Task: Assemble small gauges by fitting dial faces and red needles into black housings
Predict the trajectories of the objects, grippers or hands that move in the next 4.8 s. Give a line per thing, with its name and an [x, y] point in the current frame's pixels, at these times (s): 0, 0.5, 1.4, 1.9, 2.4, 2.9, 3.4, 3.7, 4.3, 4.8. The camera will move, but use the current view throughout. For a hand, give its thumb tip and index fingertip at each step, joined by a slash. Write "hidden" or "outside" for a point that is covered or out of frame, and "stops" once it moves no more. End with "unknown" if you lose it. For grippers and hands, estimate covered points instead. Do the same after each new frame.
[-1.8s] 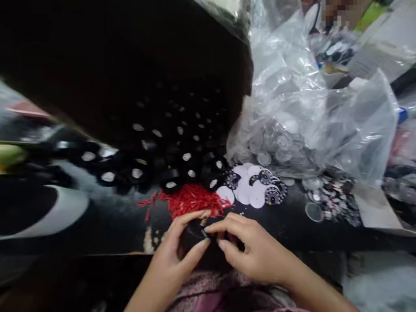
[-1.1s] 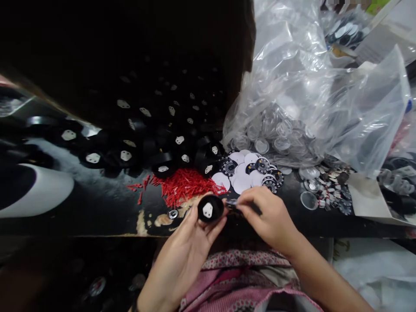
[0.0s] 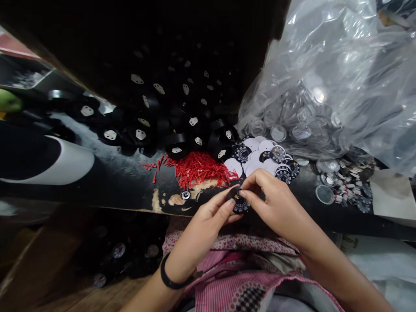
black round gauge housing: [237, 199] [210, 199] [198, 193] [211, 189] [206, 183] [225, 189] [223, 190] [229, 191] [233, 186] [229, 182]
black printed dial face: [240, 203] [211, 201] [198, 193] [211, 189] [207, 183] [228, 191] [225, 191] [231, 193] [235, 187] [230, 183]
clear round gauge cover: hidden hidden hidden hidden hidden hidden hidden hidden [283, 138] [231, 181]
left hand: [235, 200]/[239, 186] [210, 199]/[210, 188] [195, 194]/[200, 187] [209, 188]/[215, 180] [209, 190]/[209, 174] [228, 196]/[228, 184] [226, 198]/[226, 182] [224, 193]/[228, 184] [226, 189]/[227, 176] [222, 176]/[233, 176]
right hand: [243, 191]/[243, 192] [235, 186]/[236, 189] [228, 186]/[230, 189] [234, 188]/[234, 188] [233, 192]/[234, 196] [236, 195]/[238, 204] [235, 197]/[235, 199] [234, 193]/[233, 197] [279, 139]/[279, 132] [234, 195]/[227, 181]

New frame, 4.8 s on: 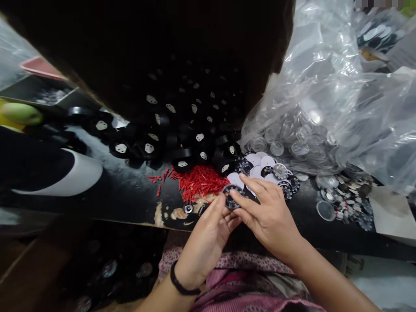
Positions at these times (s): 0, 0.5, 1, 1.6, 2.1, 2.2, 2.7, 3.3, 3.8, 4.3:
black round gauge housing: [232, 197] [239, 212] hidden hidden hidden hidden hidden hidden hidden hidden
black round gauge housing: [224, 166] [224, 166] [233, 160] [224, 212] [235, 205] [237, 202] [234, 207] [194, 225] [204, 207] [213, 202]
black printed dial face: [233, 198] [240, 215] hidden hidden hidden hidden hidden hidden hidden hidden
black printed dial face: hidden hidden hidden [281, 172] [279, 177] [253, 205] [238, 213] [197, 230] [205, 208] [214, 202]
clear round gauge cover: [234, 196] [240, 215] hidden hidden hidden hidden hidden hidden hidden hidden
left hand: [225, 191]/[236, 191] [243, 215]/[244, 197] [139, 258]/[142, 237] [221, 206]/[224, 199] [224, 200]/[237, 194] [228, 202]/[237, 192] [237, 213]/[236, 195] [198, 228]/[193, 212] [204, 208]/[213, 199] [212, 206]/[209, 189]
right hand: [237, 210]/[230, 196] [242, 186]/[244, 207] [230, 166]/[228, 156] [279, 174]/[282, 163] [281, 176]/[275, 175] [260, 194]/[252, 191] [244, 203]/[250, 206] [228, 203]/[228, 206] [223, 205]/[226, 207] [227, 209]/[227, 214]

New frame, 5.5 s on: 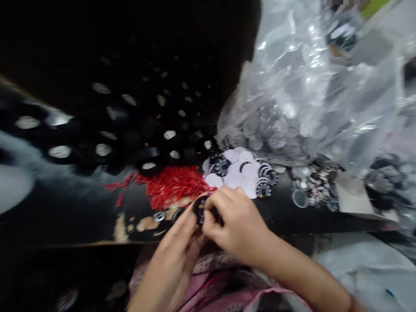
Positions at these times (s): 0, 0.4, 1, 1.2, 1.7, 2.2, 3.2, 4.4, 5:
black round gauge housing: [203, 210] [209, 208] [220, 207] [221, 207] [222, 208] [217, 220] hidden hidden hidden
black round gauge housing: [103, 150] [103, 150] [103, 150] [103, 150] [103, 150] [103, 150] [155, 196] [203, 202] [210, 195]
black printed dial face: [205, 211] [213, 210] [221, 207] [222, 207] [224, 209] hidden hidden hidden hidden
black printed dial face: hidden hidden hidden hidden hidden hidden hidden [244, 174] [233, 197]
red gauge needle: hidden [213, 209] [221, 207] [221, 207] [223, 210] hidden hidden hidden hidden
clear round gauge cover: hidden hidden [278, 157] [286, 158] [227, 210] [218, 224] hidden hidden hidden
left hand: [196, 213]/[202, 200] [202, 217]/[198, 198] [209, 205]/[216, 196] [211, 205]/[219, 197] [223, 207]/[225, 192] [222, 226]/[223, 200] [161, 204]/[129, 171] [191, 196]/[204, 185] [201, 195]/[209, 185]
right hand: [208, 211]/[208, 214] [276, 163]/[273, 156] [278, 160]/[278, 155] [285, 157]/[283, 154] [232, 204]/[227, 204] [223, 192]/[222, 213] [187, 221]/[190, 213] [248, 171]/[253, 174] [234, 190]/[230, 190]

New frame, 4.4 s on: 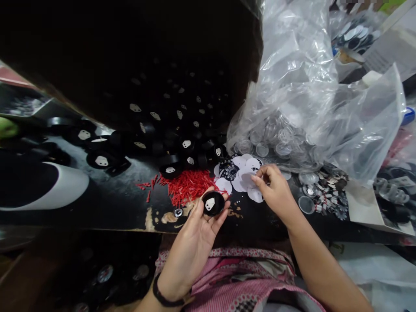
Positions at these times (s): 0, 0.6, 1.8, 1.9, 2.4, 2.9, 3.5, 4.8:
black round gauge housing: [212, 204] [217, 198] [177, 219] [174, 208] [186, 210] [209, 197] [211, 203] [231, 183]
black printed dial face: [249, 180] [238, 201] [178, 219] [176, 208] [187, 210] [209, 197] hidden [232, 183]
red gauge needle: hidden hidden hidden hidden [209, 206] [209, 202] hidden [232, 182]
left hand: [202, 198]/[213, 188] [210, 198]/[218, 188] [179, 218]/[180, 207] [176, 212]/[179, 202] [187, 210]/[192, 200] [206, 201]/[204, 188] [215, 208]/[213, 198] [225, 180]/[229, 172]
right hand: [252, 177]/[257, 180] [238, 195]/[235, 195] [205, 207]/[206, 207] [204, 204]/[207, 205] [211, 205]/[215, 208] [215, 203]/[215, 209] [222, 207]/[225, 218] [281, 154]/[279, 147]

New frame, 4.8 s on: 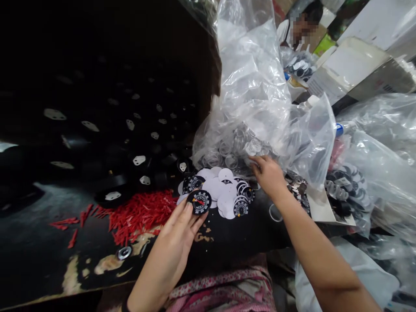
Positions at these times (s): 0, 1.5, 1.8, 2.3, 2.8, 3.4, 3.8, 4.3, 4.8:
black round gauge housing: [112, 190] [112, 190] [110, 191] [56, 207] [159, 252] [200, 203] [191, 215] [173, 222] [185, 225]
black printed dial face: [241, 206] [241, 206] [241, 206] [241, 206] [241, 206] [226, 196] [227, 197] [201, 217] [186, 228]
right hand: [252, 165]/[250, 158] [203, 197]/[205, 171] [208, 198]/[209, 176] [177, 231]/[168, 234] [172, 242]/[176, 236] [228, 197]/[227, 186] [230, 191]/[233, 192] [207, 211]/[203, 202] [192, 215]/[199, 216]

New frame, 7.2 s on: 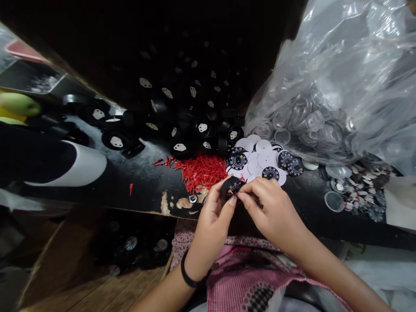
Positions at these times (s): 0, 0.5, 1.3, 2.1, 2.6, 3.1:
black round gauge housing: [232, 189] [233, 193] [239, 189] [247, 199] hidden hidden
black round gauge housing: [180, 146] [180, 146] [180, 146] [180, 146] [180, 146] [172, 150]
clear round gauge cover: hidden hidden [285, 134] [247, 202] hidden hidden
left hand: [235, 196]/[234, 182] [233, 198]/[234, 186] [232, 195]/[230, 179] [252, 199]/[252, 181] [135, 217]/[133, 197] [178, 154]/[168, 146]
right hand: [241, 195]/[241, 201] [240, 199]/[248, 211] [280, 144]/[277, 133] [252, 172]/[252, 190] [224, 193]/[228, 204] [273, 183]/[275, 167]

